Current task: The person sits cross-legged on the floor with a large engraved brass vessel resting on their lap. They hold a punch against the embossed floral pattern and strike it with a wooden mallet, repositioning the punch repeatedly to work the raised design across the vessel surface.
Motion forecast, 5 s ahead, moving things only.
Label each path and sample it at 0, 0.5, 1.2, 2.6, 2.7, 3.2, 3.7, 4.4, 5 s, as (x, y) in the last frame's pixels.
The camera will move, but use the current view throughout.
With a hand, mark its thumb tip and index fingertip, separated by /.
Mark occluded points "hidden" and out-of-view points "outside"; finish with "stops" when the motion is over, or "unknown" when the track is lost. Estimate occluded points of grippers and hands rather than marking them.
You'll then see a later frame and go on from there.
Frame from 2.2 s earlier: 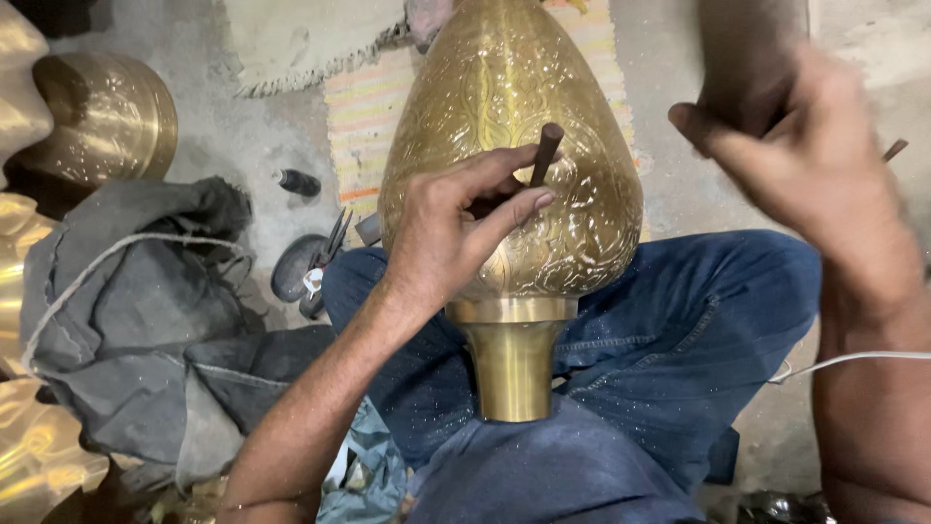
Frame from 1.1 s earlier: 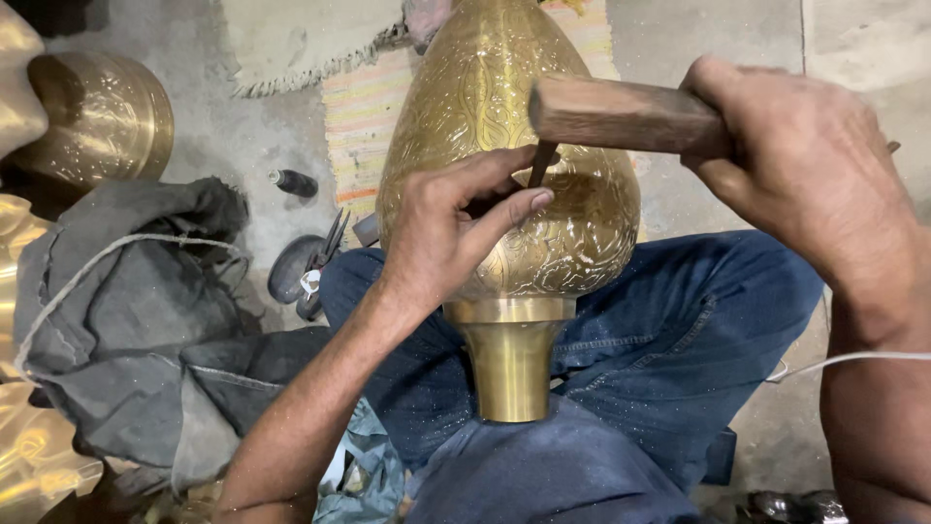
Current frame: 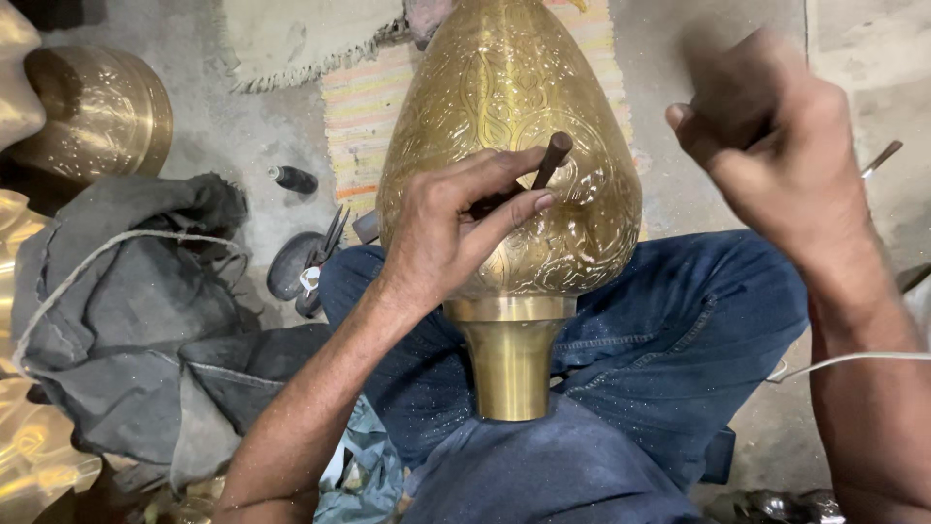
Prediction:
dark metal punch: (550, 162) (553, 168) (557, 173) (555, 189) (561, 185) (563, 189) (563, 196) (563, 203) (543, 200)
wooden block mallet: (735, 87) (737, 77) (753, 79) (662, 156) (801, 85) (806, 93) (814, 114) (780, 154) (748, 132)
left hand: (537, 207)/(536, 164) (541, 209)/(544, 170) (539, 217)/(544, 174) (540, 222)/(552, 180) (541, 221)/(550, 179) (541, 222)/(557, 182) (541, 231)/(556, 188) (543, 237)/(565, 192) (525, 231)/(548, 191)
right hand: (690, 138)/(714, 107) (676, 148)/(707, 114) (672, 142)/(707, 131) (681, 159)/(703, 149) (689, 134)/(712, 134) (712, 137)/(725, 134) (699, 155)/(722, 135) (706, 175)/(727, 170) (747, 159)/(754, 142)

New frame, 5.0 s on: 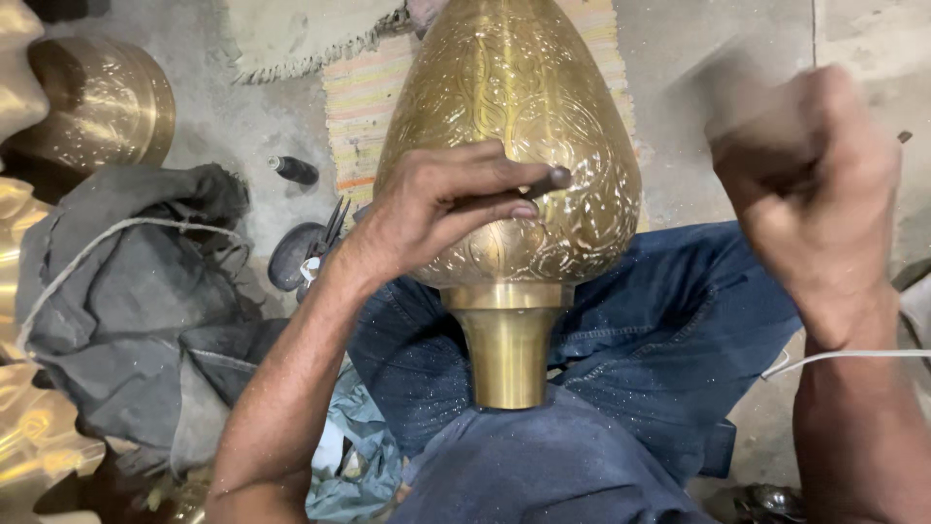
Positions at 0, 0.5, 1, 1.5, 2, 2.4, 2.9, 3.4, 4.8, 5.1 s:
dark metal punch: (541, 186) (487, 148) (555, 170) (565, 188) (568, 184) (566, 193) (575, 182) (570, 179) (578, 182) (580, 182)
wooden block mallet: (749, 116) (651, 123) (618, 158) (673, 171) (674, 169) (671, 177) (750, 140) (758, 133) (709, 145) (680, 156)
left hand: (523, 218)/(546, 177) (506, 187)/(492, 145) (541, 212)/(550, 171) (555, 222)/(566, 182) (551, 222)/(563, 181) (550, 228)/(565, 184) (556, 221)/(568, 177) (557, 219)/(567, 166) (555, 223)/(567, 180) (558, 221)/(567, 177)
right hand: (748, 145)/(755, 126) (671, 167)/(691, 142) (652, 197)/(664, 175) (696, 170)/(715, 162) (696, 184)/(718, 176) (705, 183)/(721, 172) (709, 163)/(753, 142) (705, 169)/(748, 136) (699, 168)/(728, 163) (690, 177)/(723, 171)

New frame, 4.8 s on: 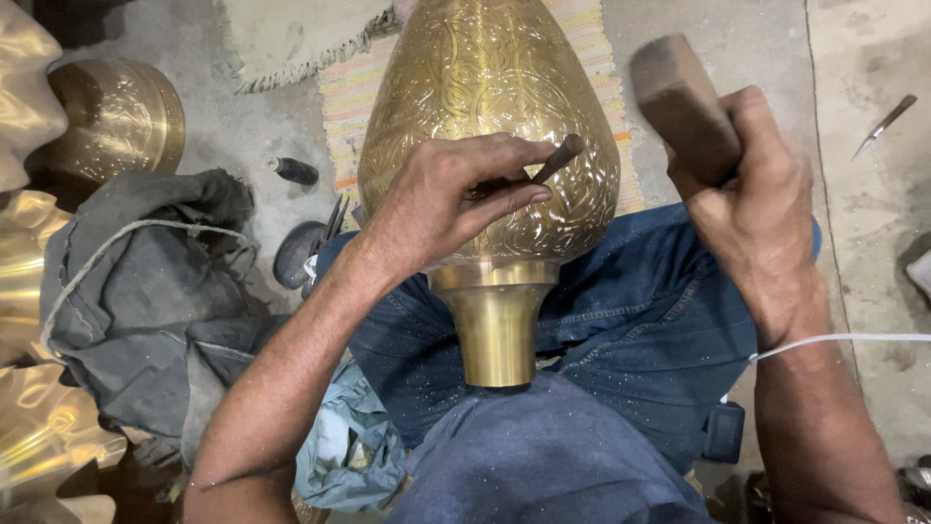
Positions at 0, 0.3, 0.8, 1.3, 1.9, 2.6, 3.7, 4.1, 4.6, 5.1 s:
wooden block mallet: (689, 116) (662, 130) (666, 143) (721, 116) (671, 125) (670, 125) (659, 138) (702, 124) (666, 150) (767, 124)
left hand: (537, 202)/(547, 159) (540, 200)/(546, 156) (538, 206)/(547, 159) (538, 200)/(547, 154) (539, 200)/(551, 155) (541, 198)/(551, 153) (539, 196)/(551, 151) (546, 197)/(563, 154) (548, 201)/(564, 153) (548, 202)/(571, 157)
right hand: (681, 140)/(710, 133) (673, 151)/(706, 142) (683, 162)/(693, 138) (676, 142)/(703, 138) (681, 135)/(703, 129) (686, 146)/(712, 129) (668, 156)/(697, 127) (692, 140)/(717, 124) (693, 155)/(713, 153) (710, 158)/(741, 141)

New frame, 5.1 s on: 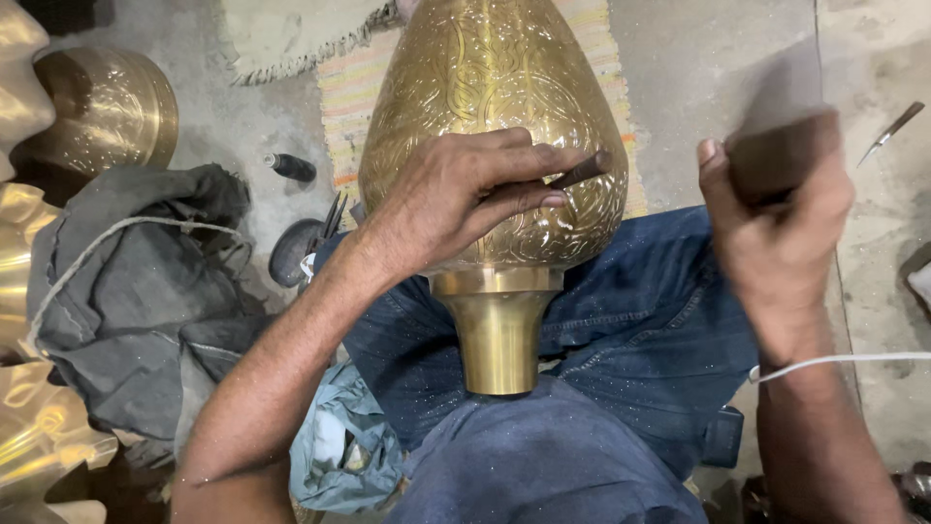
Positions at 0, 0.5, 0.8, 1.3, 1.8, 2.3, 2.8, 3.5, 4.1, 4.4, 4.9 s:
dark metal punch: (579, 172) (583, 177) (567, 181) (513, 178) (516, 184) (517, 174) (521, 173) (523, 176) (519, 190) (522, 184) (525, 180)
wooden block mallet: (778, 131) (743, 115) (679, 161) (619, 139) (791, 33) (688, 58) (693, 57) (700, 52) (635, 131) (643, 115) (647, 117)
left hand: (553, 207)/(577, 161) (550, 216)/(583, 162) (552, 214)/(570, 171) (521, 209)/(508, 171) (521, 216)/(510, 175) (523, 208)/(509, 169) (521, 210)/(509, 167) (523, 212)/(510, 167) (528, 215)/(516, 179) (528, 212)/(514, 162) (526, 215)/(517, 165)
right hand: (719, 164)/(751, 148) (698, 158)/(734, 140) (709, 152)/(730, 151) (669, 156)/(672, 121) (671, 98)/(721, 71) (716, 103)/(732, 55) (692, 121)/(711, 79) (686, 118)/(712, 96) (686, 130)/(695, 91) (678, 126)/(699, 76) (685, 132)/(708, 86)

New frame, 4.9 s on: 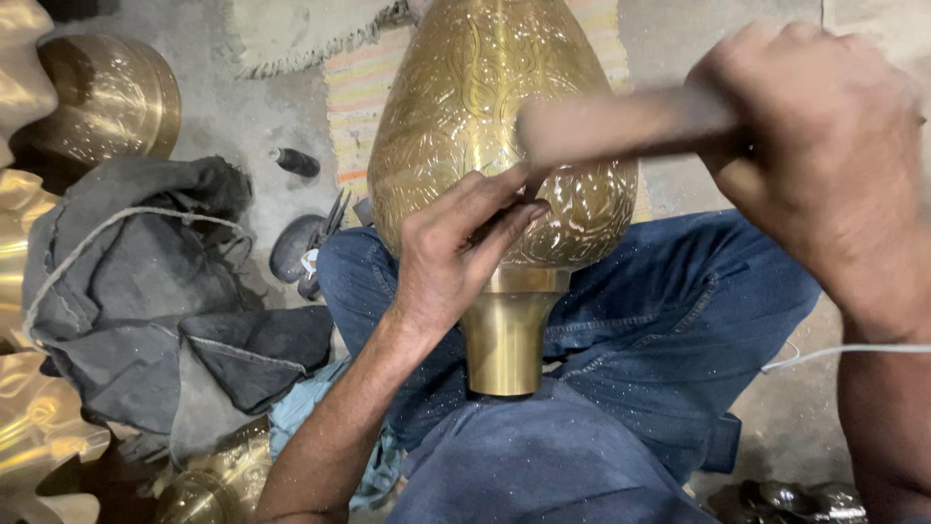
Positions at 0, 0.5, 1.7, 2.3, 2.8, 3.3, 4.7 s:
dark metal punch: (534, 182) (532, 182) (532, 191) (530, 193) (530, 197) (511, 161) (524, 184)
wooden block mallet: (658, 124) (669, 98) (652, 132) (661, 139) (657, 143) (628, 135) (697, 88)
left hand: (533, 217)/(527, 167) (529, 217)/(526, 167) (528, 218)/(521, 168) (532, 219)/(526, 168) (533, 224)/(524, 176) (510, 202)/(503, 163) (519, 217)/(519, 170)
right hand: (695, 139)/(720, 95) (686, 129)/(707, 85) (681, 149)/(705, 95) (703, 131)/(715, 114) (699, 137)/(709, 100) (667, 169)/(678, 129) (723, 155)/(724, 124)

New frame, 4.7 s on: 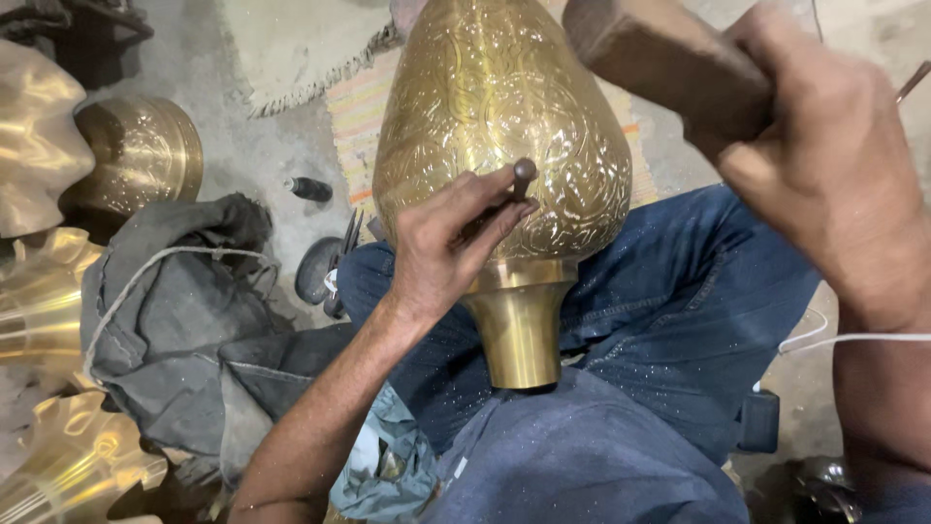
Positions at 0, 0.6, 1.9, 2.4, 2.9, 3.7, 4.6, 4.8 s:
dark metal punch: (522, 180) (521, 174) (526, 185) (537, 172) stops
wooden block mallet: (676, 65) (744, 61) (643, 140) (768, 69) (668, 130) (824, 64) (665, 138) (660, 133)
left hand: (521, 213)/(515, 168) (523, 210)/(518, 160) (530, 210)/(526, 160) (535, 208)/(531, 159) (535, 205)/(532, 156) (535, 207)/(536, 154) (538, 208)/(541, 158) (534, 213)/(539, 162)
right hand: (713, 127)/(707, 97) (679, 130)/(718, 65) (687, 133)/(702, 123) (677, 132)/(702, 107) (698, 121)/(722, 109) (742, 78)/(757, 76) (701, 136)/(710, 108) (724, 142)/(705, 105)

